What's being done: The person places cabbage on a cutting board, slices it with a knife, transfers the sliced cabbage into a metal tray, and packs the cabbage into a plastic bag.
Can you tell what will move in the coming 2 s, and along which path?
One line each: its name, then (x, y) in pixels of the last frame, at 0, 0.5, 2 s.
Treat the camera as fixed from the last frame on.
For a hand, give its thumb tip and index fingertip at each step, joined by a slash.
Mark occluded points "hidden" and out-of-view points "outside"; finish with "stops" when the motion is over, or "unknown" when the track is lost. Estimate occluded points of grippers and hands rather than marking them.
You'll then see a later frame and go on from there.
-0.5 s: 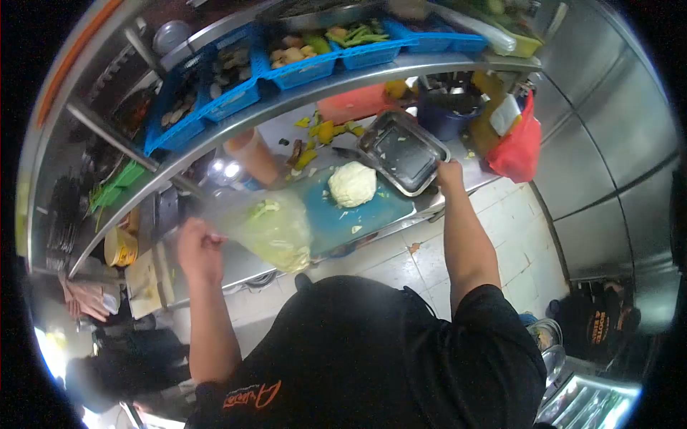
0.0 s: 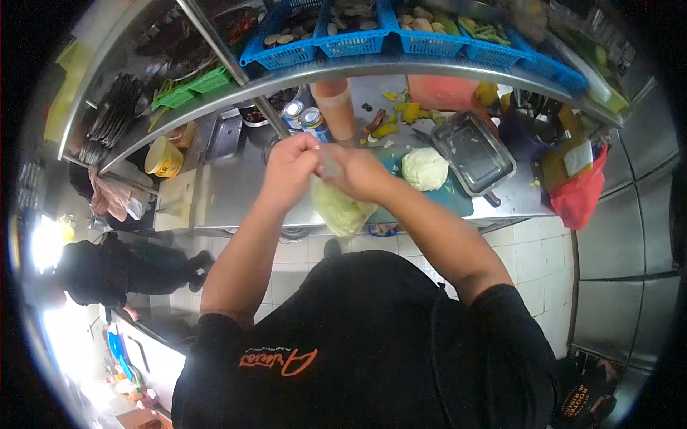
clear plastic bag of sliced cabbage: (341, 201) (356, 191) (408, 166)
left hand: (315, 152)/(313, 150) (361, 184)/(352, 148) (369, 165)/(374, 162)
right hand: (330, 180)/(329, 148) (287, 114)/(293, 115) (360, 195)/(355, 200)

